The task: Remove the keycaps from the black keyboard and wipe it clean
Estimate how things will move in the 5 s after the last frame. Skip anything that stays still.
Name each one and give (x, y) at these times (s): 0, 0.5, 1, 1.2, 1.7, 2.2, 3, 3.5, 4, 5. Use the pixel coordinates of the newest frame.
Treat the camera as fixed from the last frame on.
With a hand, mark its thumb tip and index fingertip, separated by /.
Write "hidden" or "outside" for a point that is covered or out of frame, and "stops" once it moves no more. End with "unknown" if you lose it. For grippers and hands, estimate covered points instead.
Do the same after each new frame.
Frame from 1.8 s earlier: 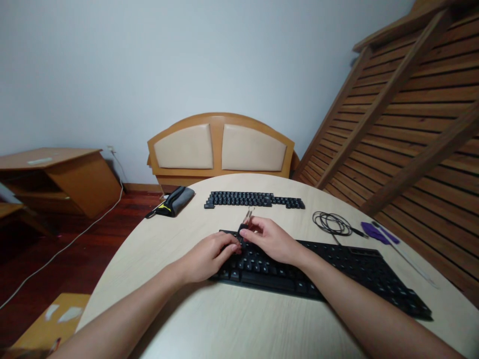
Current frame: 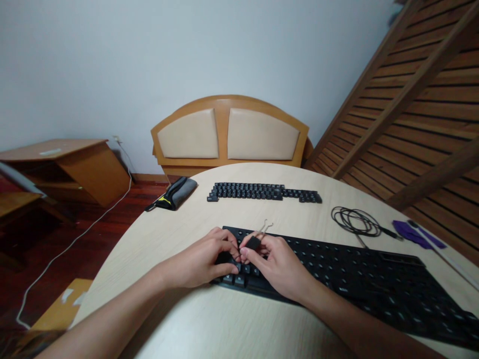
black keycap puller with wire ends: (254, 243) (252, 247) (252, 243) (253, 240) (248, 244) (242, 251) (231, 238) (230, 240) (240, 251) (250, 253)
left hand: (240, 269)/(241, 267) (234, 268)/(239, 259) (232, 269)/(236, 262) (232, 268)/(237, 263) (230, 277)/(237, 261) (231, 267)/(235, 253) (234, 234)/(228, 237) (234, 235)/(224, 237) (241, 256)/(235, 259) (238, 278)/(237, 266)
right hand: (241, 248)/(239, 253) (237, 253)/(233, 254) (239, 252)/(240, 249) (240, 249)/(241, 245) (238, 252)/(234, 243) (237, 259)/(234, 256) (247, 239)/(241, 243) (246, 247)/(240, 249) (236, 270)/(236, 264) (238, 264)/(236, 264)

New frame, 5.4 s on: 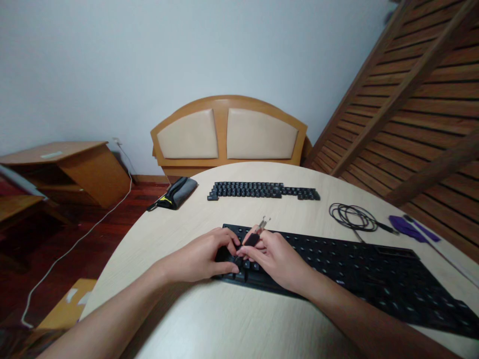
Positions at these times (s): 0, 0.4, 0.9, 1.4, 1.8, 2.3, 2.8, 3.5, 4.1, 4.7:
black keycap puller with wire ends: (253, 239) (258, 232) (260, 231) (262, 229) (263, 225) (262, 226) (262, 227) (260, 228) (255, 236) (249, 256)
black keycap: (239, 255) (242, 249) (244, 248) (247, 250) (231, 222) (219, 196) (218, 197) stops
left hand: (238, 270)/(234, 261) (241, 255)/(241, 248) (244, 255)/(242, 246) (247, 254)/(251, 250) (232, 225)/(233, 221) (220, 197)/(222, 194) (219, 199)/(222, 196) (230, 224)/(236, 223) (238, 245)/(246, 241) (236, 244)/(244, 241)
right hand: (239, 247)/(242, 249) (243, 238)/(248, 239) (244, 235)/(251, 238) (241, 239)/(255, 236) (247, 226)/(252, 228) (248, 226)/(249, 231) (247, 227)/(249, 232) (246, 229)/(248, 235) (244, 241)/(244, 248) (241, 260)/(249, 265)

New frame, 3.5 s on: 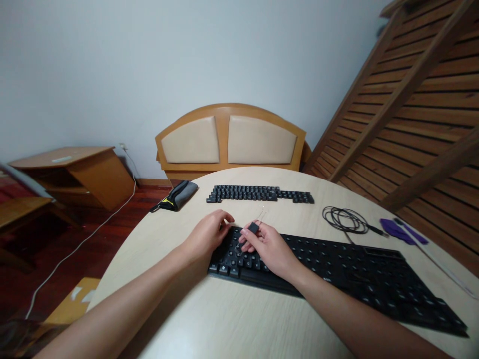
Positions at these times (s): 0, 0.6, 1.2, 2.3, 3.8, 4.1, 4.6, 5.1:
black keycap puller with wire ends: (253, 228) (249, 235) (243, 254) (248, 249) (259, 232) (262, 229) (260, 232) (259, 234)
black keycap: hidden hidden hidden (242, 263) (249, 258) (243, 246) (228, 200) (222, 200)
left hand: (227, 225)/(232, 224) (233, 244)/(240, 241) (232, 243)/(239, 241) (235, 263)/(238, 259) (248, 261)/(251, 257) (240, 250)/(244, 244) (228, 203)/(230, 200) (222, 202)/(224, 199)
right hand: (240, 228)/(243, 235) (238, 240)/(238, 247) (235, 257)/(243, 263) (240, 255)/(241, 264) (248, 236)/(246, 238) (251, 233)/(249, 232) (248, 236)/(249, 237) (248, 238)/(248, 238)

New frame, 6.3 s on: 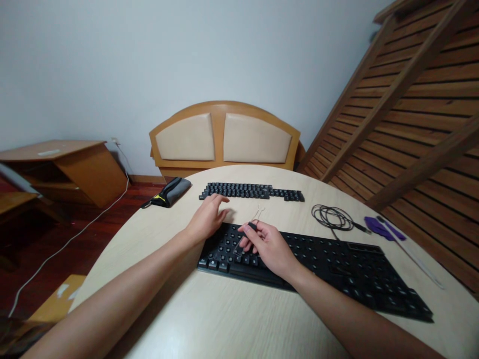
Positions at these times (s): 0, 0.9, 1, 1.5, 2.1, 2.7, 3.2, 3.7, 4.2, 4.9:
black keycap puller with wire ends: (251, 227) (252, 231) (252, 232) (247, 247) (246, 243) (258, 227) stops
black keycap: hidden hidden hidden hidden (239, 258) (241, 246) (242, 246) (242, 246) (243, 249) (241, 242)
left hand: (226, 210)/(229, 204) (232, 241)/(239, 237) (232, 241)/(239, 237) (232, 240)/(240, 237) (232, 241)/(239, 237) (241, 252)/(242, 244) (240, 252)/(238, 245) (240, 251)/(240, 246) (241, 253)/(246, 250) (237, 246)/(243, 241)
right hand: (242, 225)/(239, 233) (247, 230)/(240, 237) (247, 232)/(239, 237) (238, 248)/(231, 256) (239, 246)/(243, 262) (249, 228)/(242, 241) (248, 228)/(243, 240) (247, 229)/(244, 245) (247, 228)/(242, 238) (247, 227)/(245, 240)

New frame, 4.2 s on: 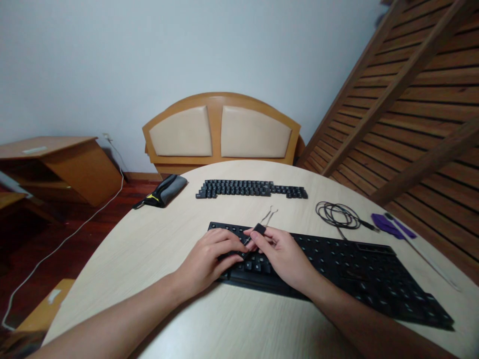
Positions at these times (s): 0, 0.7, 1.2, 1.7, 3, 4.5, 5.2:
black keycap puller with wire ends: (260, 229) (260, 228) (257, 231) (257, 231) (260, 232) (260, 238) (276, 217)
black keycap: (245, 254) (243, 247) (227, 193) (219, 195) (215, 196) stops
black keycap: hidden hidden hidden hidden hidden (250, 265) (257, 235)
left hand: (242, 257)/(248, 254) (238, 251)/(245, 245) (227, 197)/(230, 193) (220, 198)/(222, 194) (237, 228)/(241, 220) (233, 282)/(244, 246) (260, 241)/(256, 237)
right hand: (249, 231)/(243, 241) (249, 230)/(247, 243) (246, 234)/(245, 245) (245, 234)/(245, 246) (250, 233)/(248, 235) (250, 245)/(249, 253) (264, 216)/(259, 225)

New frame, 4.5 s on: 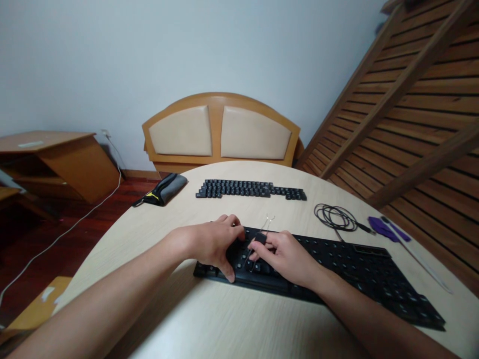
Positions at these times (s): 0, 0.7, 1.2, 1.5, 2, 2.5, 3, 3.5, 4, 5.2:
black keycap puller with wire ends: (260, 238) (276, 218) (275, 217) (276, 218) (278, 217) (277, 217) (276, 218) stops
black keycap: (249, 265) (257, 236) (258, 232) (259, 236) (261, 236) (262, 238) (261, 240) (262, 231) (232, 195) (222, 195)
left hand: (232, 282)/(243, 246) (260, 241)/(256, 238) (260, 239)/(257, 228) (258, 239)/(258, 233) (261, 239)/(265, 235) (261, 242)/(265, 236) (262, 244)/(265, 243) (260, 235)/(264, 231) (232, 192)/(234, 189) (224, 198)/(227, 196)
right hand: (250, 245)/(248, 252) (264, 217)/(259, 225) (263, 218)/(262, 232) (264, 220)/(261, 228) (267, 218)/(264, 226) (266, 218)/(263, 225) (264, 220)/(263, 226) (265, 219)/(263, 226) (265, 220)/(263, 227) (263, 222)/(262, 230)

